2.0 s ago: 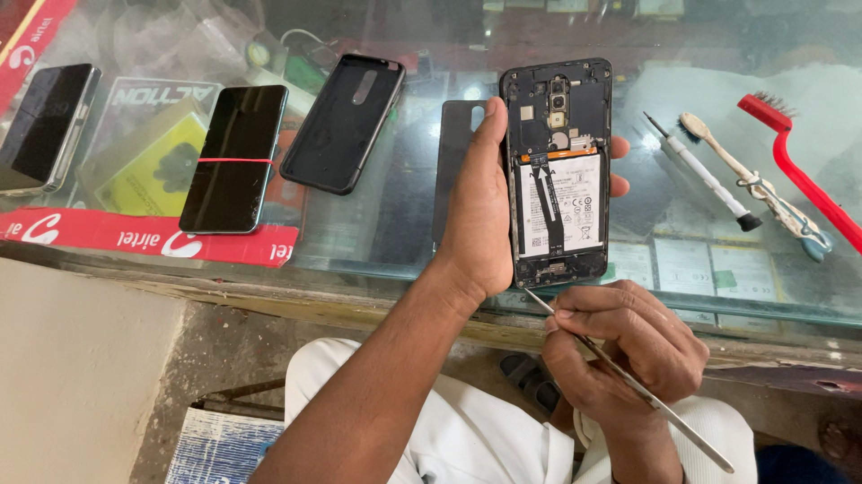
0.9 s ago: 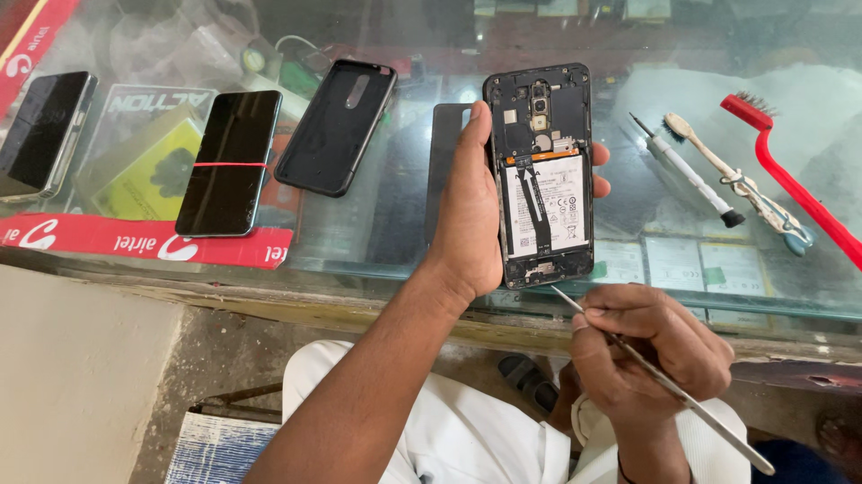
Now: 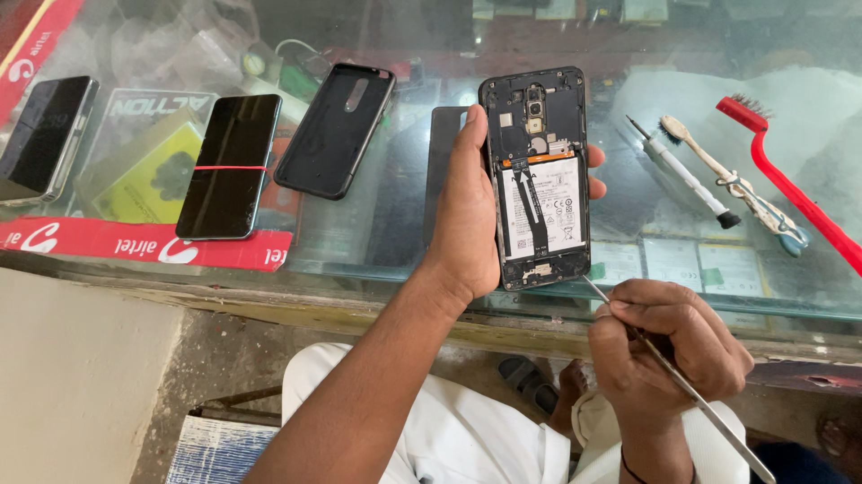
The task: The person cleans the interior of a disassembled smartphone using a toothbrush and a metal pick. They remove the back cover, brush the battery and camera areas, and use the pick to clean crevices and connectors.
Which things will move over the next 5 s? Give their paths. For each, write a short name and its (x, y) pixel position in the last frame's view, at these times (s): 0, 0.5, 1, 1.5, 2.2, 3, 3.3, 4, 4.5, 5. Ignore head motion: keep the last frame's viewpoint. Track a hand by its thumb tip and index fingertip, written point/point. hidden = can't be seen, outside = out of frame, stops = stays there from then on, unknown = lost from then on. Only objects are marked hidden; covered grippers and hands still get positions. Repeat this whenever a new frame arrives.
opened black smartphone with exposed battery: (539, 179) (538, 179) (538, 179) (537, 179) (536, 180) (548, 189) (548, 190) (546, 191) (544, 195) (539, 197)
thin metal tweezers (pick): (679, 379) (675, 373) (669, 368) (676, 371) (751, 319) (728, 256) (696, 267) (668, 249) (649, 253) (641, 252)
left hand: (468, 109)/(571, 125) (469, 113)/(573, 120) (468, 111)/(575, 121) (467, 109)/(573, 118) (465, 109)/(575, 121) (481, 113)/(591, 140) (484, 117)/(593, 141) (485, 116)/(591, 141) (482, 120)/(577, 140) (479, 122)/(574, 142)
right hand: (615, 298)/(624, 312) (624, 296)/(628, 313) (624, 289)/(628, 307) (621, 291)/(629, 304) (664, 252)/(675, 253) (652, 192)/(670, 186) (639, 192)/(655, 190) (622, 180)/(638, 171) (617, 200)/(625, 178) (612, 203)/(622, 175)

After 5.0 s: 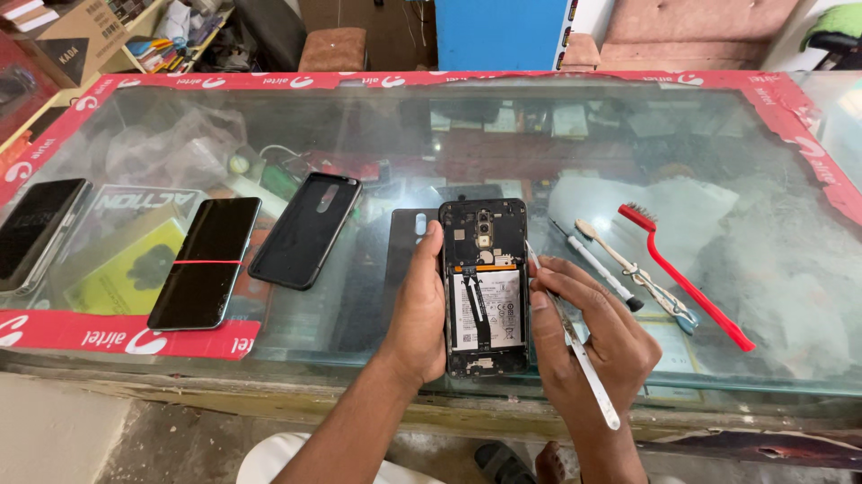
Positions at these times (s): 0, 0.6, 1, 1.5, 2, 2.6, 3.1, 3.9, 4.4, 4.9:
thin metal tweezers (pick): (571, 333) (576, 339) (578, 338) (583, 340) (595, 346) (604, 347) (626, 365) (618, 370) (611, 370) (566, 366)
left hand: (431, 223)/(511, 239) (433, 227)/(504, 239) (431, 224)/(516, 248) (435, 223)/(518, 243) (437, 224)/(524, 244) (440, 224)/(530, 242) (438, 222)/(530, 235) (437, 222)/(525, 235) (434, 222)/(522, 234) (433, 223)/(519, 241)
right hand: (543, 290)/(548, 268) (543, 288)/(547, 273) (547, 289)/(549, 278) (546, 285)/(555, 275) (551, 287)/(562, 282) (564, 284)/(573, 290) (575, 299)/(580, 308) (567, 300)/(572, 309) (563, 302)/(569, 312) (548, 311)/(551, 316)

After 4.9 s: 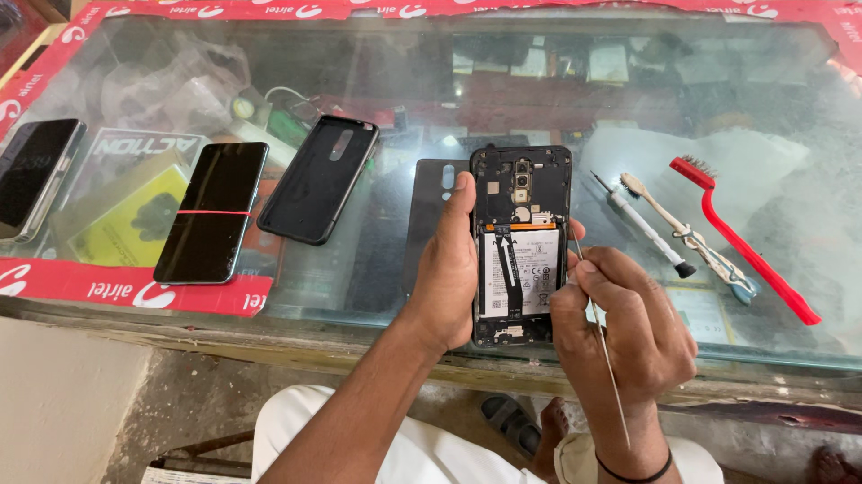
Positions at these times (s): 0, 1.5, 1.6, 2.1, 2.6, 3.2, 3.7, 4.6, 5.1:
opened black smartphone with exposed battery: (520, 243) (517, 245) (516, 244) (516, 243) (518, 245) (527, 252) stops
thin metal tweezers (pick): (599, 333) (610, 340) (609, 339) (608, 338) (617, 340) (660, 238) (673, 241) (701, 260) (686, 322)
left hand: (459, 173)/(554, 196) (457, 173)/(554, 190) (459, 173)/(554, 190) (457, 174)/(551, 188) (460, 174)/(556, 190) (466, 176)/(570, 190) (473, 181)/(576, 194) stops
right hand: (582, 275)/(587, 280) (590, 268)/(593, 286) (591, 273)/(592, 289) (582, 269)/(590, 286) (590, 267)/(597, 281) (579, 171)/(602, 151) (592, 175)/(603, 150) (677, 174)/(649, 140) (653, 246)/(678, 250)

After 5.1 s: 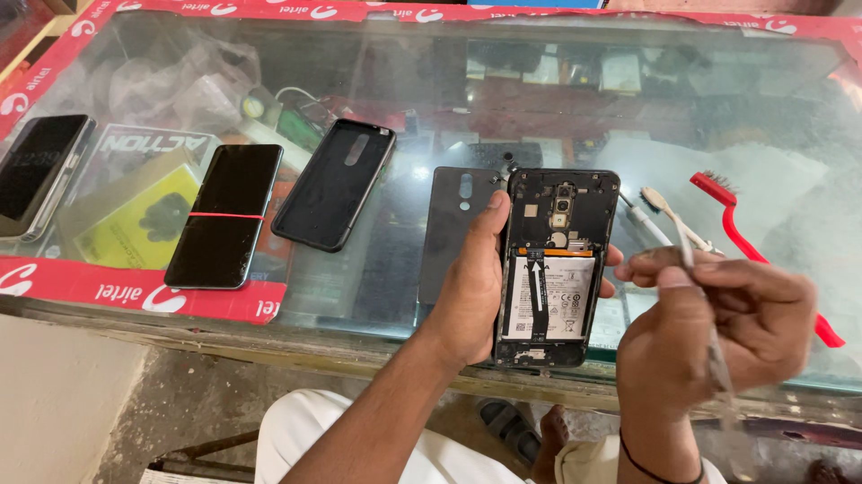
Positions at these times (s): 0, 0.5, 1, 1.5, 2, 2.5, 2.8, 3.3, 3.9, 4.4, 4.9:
thin metal tweezers (pick): (711, 343) (608, 326) (617, 307) (616, 306) (617, 308) (616, 309) (613, 306) (611, 306) (606, 304) (604, 302) (589, 306)
left hand: (495, 191)/(598, 213) (495, 194)/(570, 223) (501, 192)/(579, 169) (498, 193)/(577, 175) (497, 193)/(577, 174) (498, 194)/(577, 177) (496, 193)/(576, 176) (495, 191)/(578, 173) (493, 193)/(577, 177) (495, 191)/(578, 177) (494, 195)/(570, 179)
right hand: (678, 263)/(704, 269) (561, 252)/(578, 238) (564, 243)/(575, 237) (565, 238)/(577, 233) (562, 240)/(576, 235) (563, 242)/(577, 240) (558, 242)/(571, 239) (558, 240)/(574, 239) (554, 241)/(570, 239) (554, 238)/(569, 241) (544, 243)/(558, 241)

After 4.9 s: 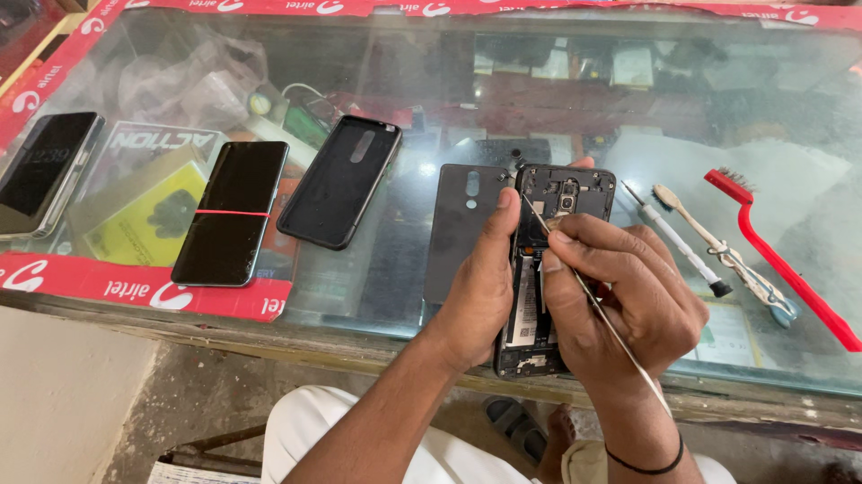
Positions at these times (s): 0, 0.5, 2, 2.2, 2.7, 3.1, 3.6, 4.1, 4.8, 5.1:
thin metal tweezers (pick): (598, 307) (606, 306) (641, 326) (639, 326) (651, 328) (616, 318) (676, 311) (685, 293) (675, 307) (668, 308)
right hand: (552, 242)/(567, 240) (557, 239)/(572, 243) (573, 266)/(578, 264) (570, 266)/(578, 264) (575, 269)/(579, 265) (571, 278)/(576, 240) (670, 253)/(607, 240) (673, 235)/(661, 213) (624, 235)/(638, 252) (621, 238)/(633, 255)

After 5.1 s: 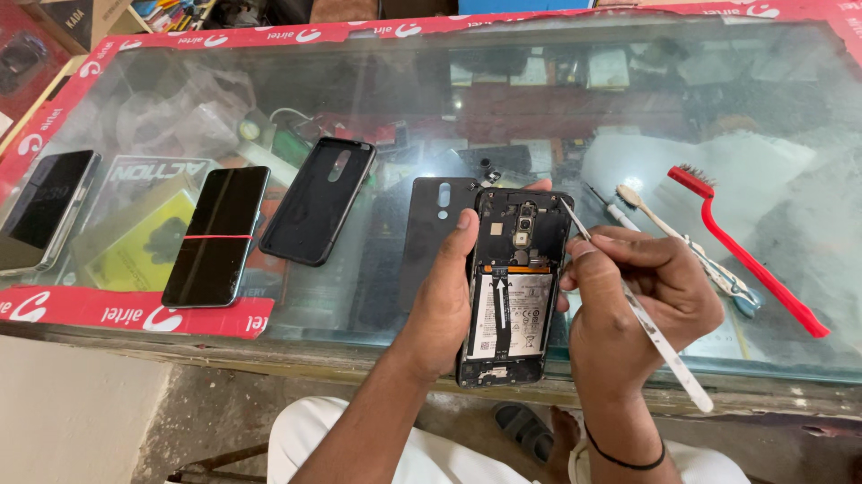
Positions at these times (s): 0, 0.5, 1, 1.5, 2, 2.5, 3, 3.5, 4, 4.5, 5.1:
opened black smartphone with exposed battery: (513, 285) (513, 283) (517, 285) (516, 284) (515, 285) (517, 287) (521, 287) (518, 313) (522, 322) (525, 326) (518, 321)
thin metal tweezers (pick): (634, 304) (622, 307) (616, 300) (597, 299) (597, 296) (604, 303) (612, 306) (622, 362) (572, 364) (559, 355) (572, 357)
left hand: (462, 209)/(544, 189) (463, 206)/(539, 189) (468, 208)/(546, 187) (469, 209)/(548, 190) (470, 208)/(547, 191) (474, 210)/(552, 194) (471, 211)/(548, 187) (460, 223)/(525, 219) (458, 224)/(572, 239) (459, 230)/(574, 249) (456, 225)/(567, 244)
right hand: (587, 239)/(599, 254) (578, 246)/(592, 251) (573, 233)/(582, 247) (558, 234)/(569, 242) (553, 236)/(564, 246) (561, 236)/(578, 252) (569, 239)/(584, 252) (578, 262)/(589, 263) (544, 288)/(556, 300) (534, 285)/(546, 301) (537, 283)/(546, 298)

